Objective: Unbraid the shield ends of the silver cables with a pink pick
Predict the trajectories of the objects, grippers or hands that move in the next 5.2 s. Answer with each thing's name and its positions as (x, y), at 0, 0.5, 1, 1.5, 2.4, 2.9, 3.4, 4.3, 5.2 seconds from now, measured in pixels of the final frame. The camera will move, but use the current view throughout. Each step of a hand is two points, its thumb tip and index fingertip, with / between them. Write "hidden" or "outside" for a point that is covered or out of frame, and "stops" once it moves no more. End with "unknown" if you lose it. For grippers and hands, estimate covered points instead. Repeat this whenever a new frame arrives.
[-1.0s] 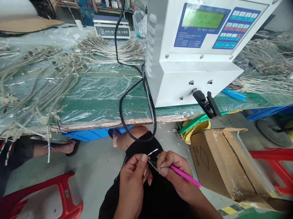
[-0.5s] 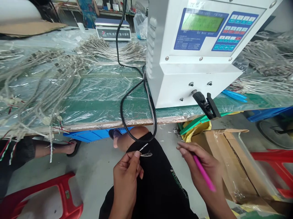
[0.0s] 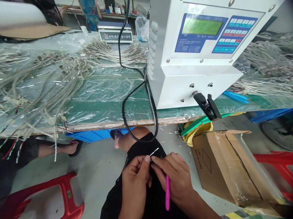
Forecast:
pink pick: (168, 190) (176, 180) (185, 199) (179, 192) (183, 177) (171, 200) (197, 172) (188, 176) (188, 179)
silver shielded cable: (149, 157) (144, 160) (142, 156) (146, 165) (148, 165) (147, 165) (152, 167) (153, 165) (148, 164)
left hand: (151, 155)/(151, 165) (141, 157)/(143, 165) (142, 153)/(143, 164) (145, 165)/(148, 158) (149, 165)/(150, 169) (148, 165)/(150, 174) (152, 164)/(155, 177) (154, 166)/(158, 175) (154, 166)/(154, 165)
right hand: (155, 164)/(151, 158) (150, 173)/(151, 186) (160, 172)/(159, 161) (157, 169)/(152, 177) (152, 163)/(153, 173) (155, 169)/(150, 174) (167, 155)/(160, 152) (160, 157)/(158, 165) (160, 169)/(163, 168)

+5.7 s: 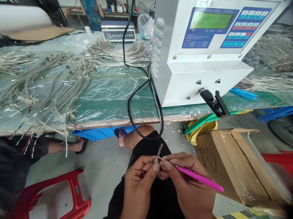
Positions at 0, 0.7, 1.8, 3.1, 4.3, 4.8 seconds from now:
pink pick: (196, 176) (194, 180) (200, 173) (187, 177) (188, 182) (193, 183)
left hand: (162, 163)/(162, 161) (160, 163)/(160, 162) (159, 166)/(155, 172) (160, 167)/(160, 169) (156, 167)/(158, 171) (156, 161)/(157, 165)
right hand: (166, 164)/(170, 167) (165, 164)/(168, 171) (176, 161)/(171, 158) (164, 158)/(164, 167) (164, 161)/(170, 175) (166, 159)/(172, 176)

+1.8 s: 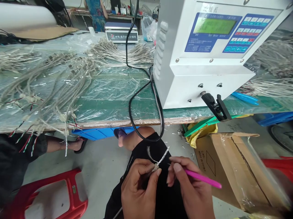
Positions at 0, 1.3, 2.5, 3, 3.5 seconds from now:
pink pick: (200, 177) (187, 180) (188, 186) (193, 187) (215, 194)
silver shielded cable: (156, 167) (158, 166) (158, 166) (155, 163) (150, 160)
silver foil strip: hidden hidden (166, 160) (169, 161) (192, 157)
left hand: (158, 168)/(155, 174) (159, 169)/(159, 171) (155, 170)/(157, 173) (156, 163)/(157, 168) (152, 158)/(156, 167)
right hand: (176, 164)/(170, 161) (163, 161)/(163, 169) (164, 164)/(169, 178) (166, 162)/(171, 179) (187, 159)/(184, 167)

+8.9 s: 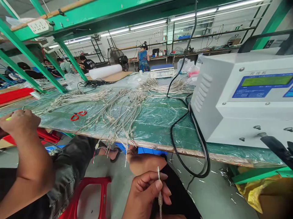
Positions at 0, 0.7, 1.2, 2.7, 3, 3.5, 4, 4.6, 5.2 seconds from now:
pink pick: hidden hidden (207, 203) (190, 205) (190, 212) outside (190, 216) (191, 214) (203, 207)
silver shielded cable: (160, 195) (167, 194) (162, 191) (162, 187) (164, 187) (164, 191) (164, 192) (164, 192) (164, 186)
left hand: (164, 180)/(166, 177) (165, 175)/(170, 173) (167, 188)/(167, 176) (166, 184)/(164, 176) (168, 187)/(164, 177) (167, 191)/(164, 180) (168, 192)/(163, 180) (167, 191)/(161, 181) (166, 184)/(170, 189)
right hand: (156, 186)/(158, 207) (167, 188)/(162, 200) (184, 192)/(178, 183) (173, 187)/(167, 184) (172, 188)/(166, 186) (174, 196)/(169, 206) (173, 191)/(166, 195) (173, 193)/(166, 196) (183, 188)/(182, 193)

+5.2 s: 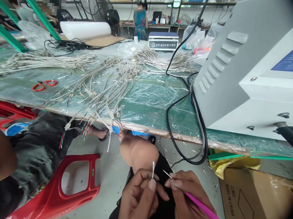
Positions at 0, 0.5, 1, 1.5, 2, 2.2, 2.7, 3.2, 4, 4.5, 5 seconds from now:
pink pick: (198, 203) (187, 202) (186, 204) (188, 199) (182, 214) (182, 213) (184, 214) (185, 206) (183, 217) (183, 216) (191, 211)
left hand: (156, 176)/(159, 178) (157, 172)/(159, 163) (158, 172)/(160, 163) (153, 179)/(156, 168) (156, 178)/(157, 169) (157, 179)/(158, 169) (157, 179)/(157, 170) (157, 180)/(158, 171) (157, 180)/(157, 177) stops
right hand: (174, 178)/(174, 186) (164, 176)/(162, 181) (162, 176)/(158, 178) (170, 171)/(165, 174) (161, 185)/(157, 196) (163, 183)/(156, 193) (163, 184)/(157, 193) (167, 173)/(160, 180) (161, 187)/(156, 199) (163, 185)/(157, 195) (169, 180)/(164, 188)

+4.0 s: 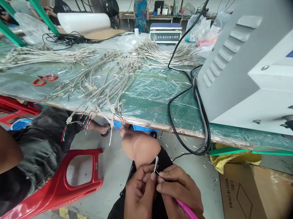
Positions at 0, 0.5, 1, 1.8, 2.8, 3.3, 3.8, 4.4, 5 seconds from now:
pink pick: (185, 207) (184, 206) (193, 202) (190, 197) (193, 198) (190, 188) (193, 184) (194, 170) (202, 188)
silver shielded cable: (154, 171) (155, 171) (155, 172) (157, 173) (158, 168) (160, 165) (166, 161) (169, 165) (166, 161)
left hand: (158, 173)/(158, 170) (160, 173)/(159, 169) (158, 173)/(159, 171) (161, 175)/(162, 173) (163, 171)/(164, 167) (164, 165)/(166, 162) (170, 161)/(172, 158) (173, 167)/(176, 162) (167, 164)/(170, 158)
right hand: (162, 179)/(157, 191) (164, 177)/(159, 186) (170, 173)/(165, 180) (169, 171)/(162, 177) (170, 176)/(165, 178) (172, 168)/(167, 168) (175, 163)/(169, 164) (179, 158)/(175, 158) (179, 167)/(178, 169)

